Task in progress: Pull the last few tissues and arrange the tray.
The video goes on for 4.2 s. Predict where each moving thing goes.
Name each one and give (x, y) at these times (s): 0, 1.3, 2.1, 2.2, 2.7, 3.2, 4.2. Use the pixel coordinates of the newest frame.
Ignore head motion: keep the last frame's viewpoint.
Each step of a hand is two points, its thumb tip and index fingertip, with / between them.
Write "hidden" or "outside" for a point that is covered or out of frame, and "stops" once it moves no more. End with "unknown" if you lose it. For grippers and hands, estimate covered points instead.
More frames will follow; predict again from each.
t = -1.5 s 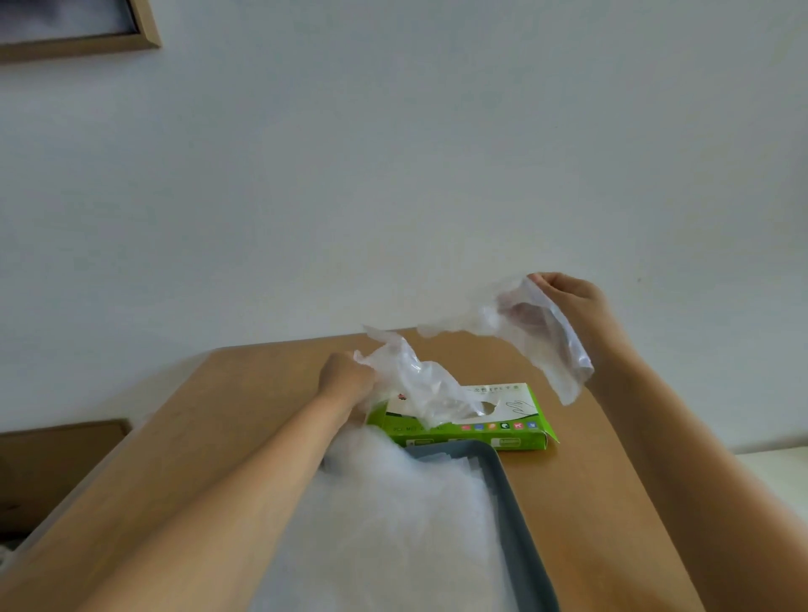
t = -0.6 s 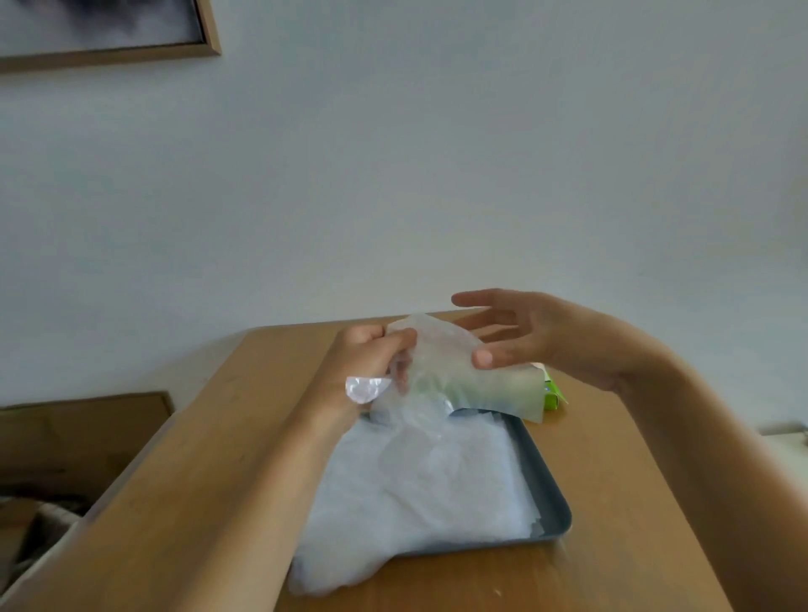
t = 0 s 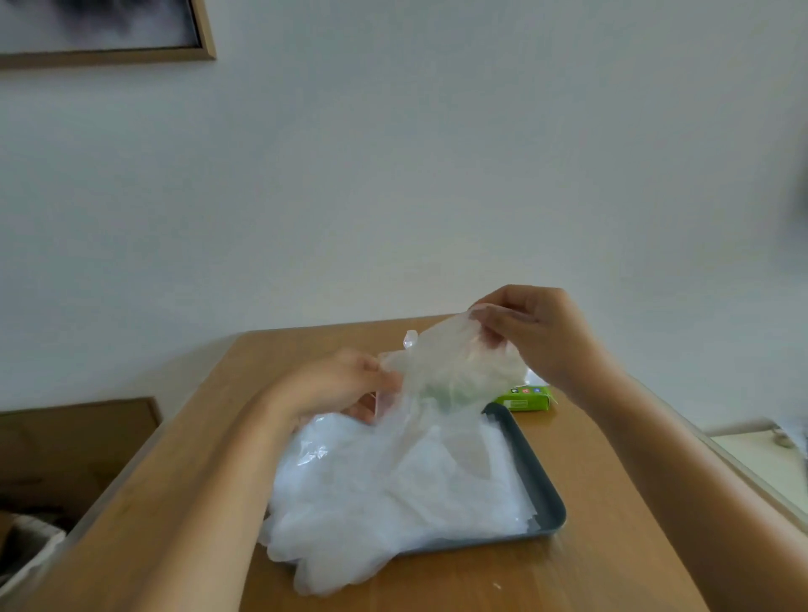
clear plastic glove: (429, 379) (411, 481) (409, 470) (407, 468) hidden hidden hidden
left hand: (419, 373)/(403, 400) (355, 448)/(338, 450) (443, 502)/(450, 501) (445, 503)/(452, 499) (442, 508)/(447, 458) (409, 527)/(377, 430) (390, 390)/(407, 365)
right hand: (477, 312)/(471, 327) (462, 435)/(490, 462) (454, 459)/(468, 436) (456, 485)/(457, 474) (416, 412)/(406, 388) (451, 530)/(419, 448) (467, 364)/(465, 364)

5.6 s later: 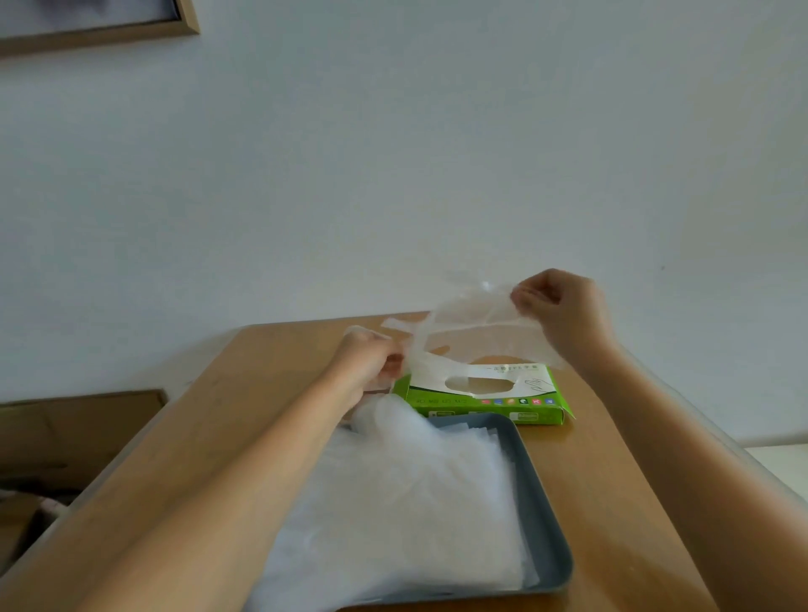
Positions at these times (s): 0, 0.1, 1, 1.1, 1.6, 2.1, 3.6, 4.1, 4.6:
clear plastic glove: (467, 328) (435, 335) (355, 383) (352, 394) (358, 488) (331, 517) (274, 554) (370, 512) (415, 509)
left hand: (405, 347)/(407, 354) (378, 315)/(382, 316) (237, 338)/(370, 362) (221, 332)/(350, 360) (281, 456)/(279, 442) (253, 403)/(254, 419) (332, 464)/(336, 467) (339, 446)/(342, 448) (430, 494)/(415, 442)
right hand: (519, 294)/(516, 295) (498, 322)/(500, 323) (385, 359)/(359, 329) (384, 386)/(350, 342) (425, 498)/(416, 467) (452, 525)/(366, 415) (324, 441)/(352, 438) (455, 448)/(481, 470) (446, 459)/(477, 464)

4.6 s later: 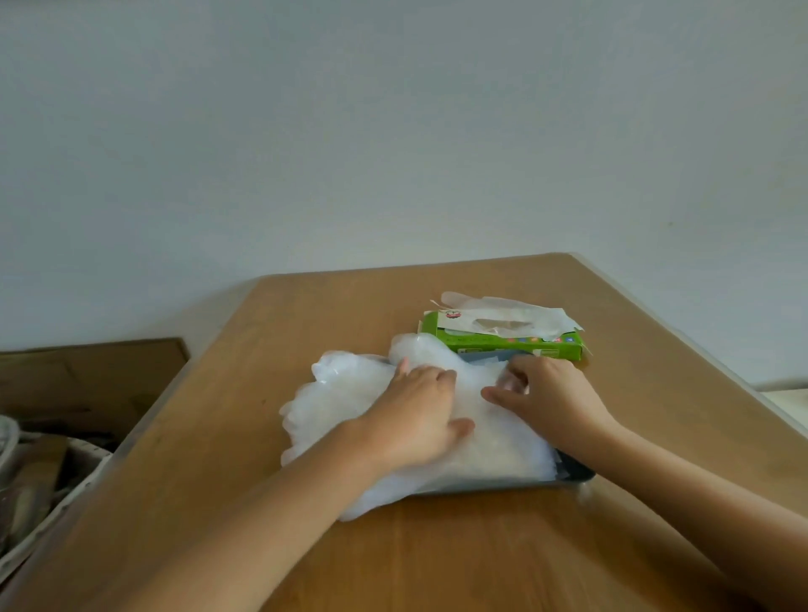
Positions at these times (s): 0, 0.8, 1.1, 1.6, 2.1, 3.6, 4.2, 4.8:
clear plastic glove: (508, 310) (508, 310) (508, 310) (509, 302) (507, 283) (415, 399) (461, 411) hidden
left hand: (471, 413)/(451, 372) (422, 415)/(391, 390) (475, 337)/(466, 311) (533, 296)/(529, 328) (505, 277)/(505, 291) (383, 357)/(370, 364) (479, 407)/(459, 353) (473, 422)/(417, 355)
right hand: (482, 385)/(512, 388) (500, 386)/(483, 355) (551, 330)/(536, 324) (536, 316)/(532, 319) (527, 289)/(523, 289) (496, 396)/(481, 363) (492, 397)/(475, 367) (473, 417)/(444, 399)

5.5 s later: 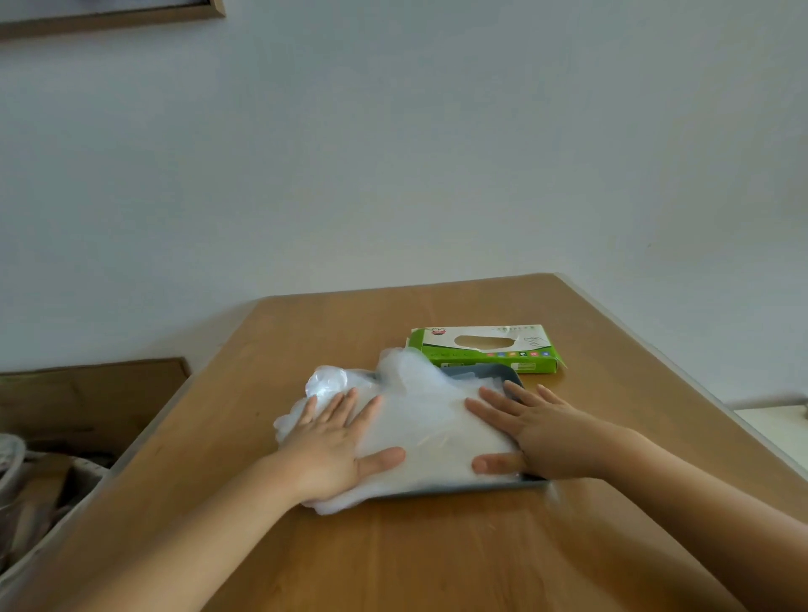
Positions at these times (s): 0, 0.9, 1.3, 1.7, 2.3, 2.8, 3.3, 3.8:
green and white glove box: (484, 347) (484, 347) (484, 347) (491, 316) (620, 313) outside outside outside
blue-gray tray: (425, 428) (396, 440) stops
pile of plastic gloves: (404, 429) (371, 443) (376, 435) stops
left hand: (398, 451)/(379, 389) (311, 418)/(289, 387) (344, 343)/(306, 299) (461, 324)/(455, 312) (585, 290)/(550, 293) outside/(800, 440) outside outside/(803, 512)
right hand: (474, 465)/(464, 395) (476, 426)/(478, 373) (507, 376)/(502, 339) (521, 352)/(528, 331) (634, 339)/(662, 301) outside outside outside

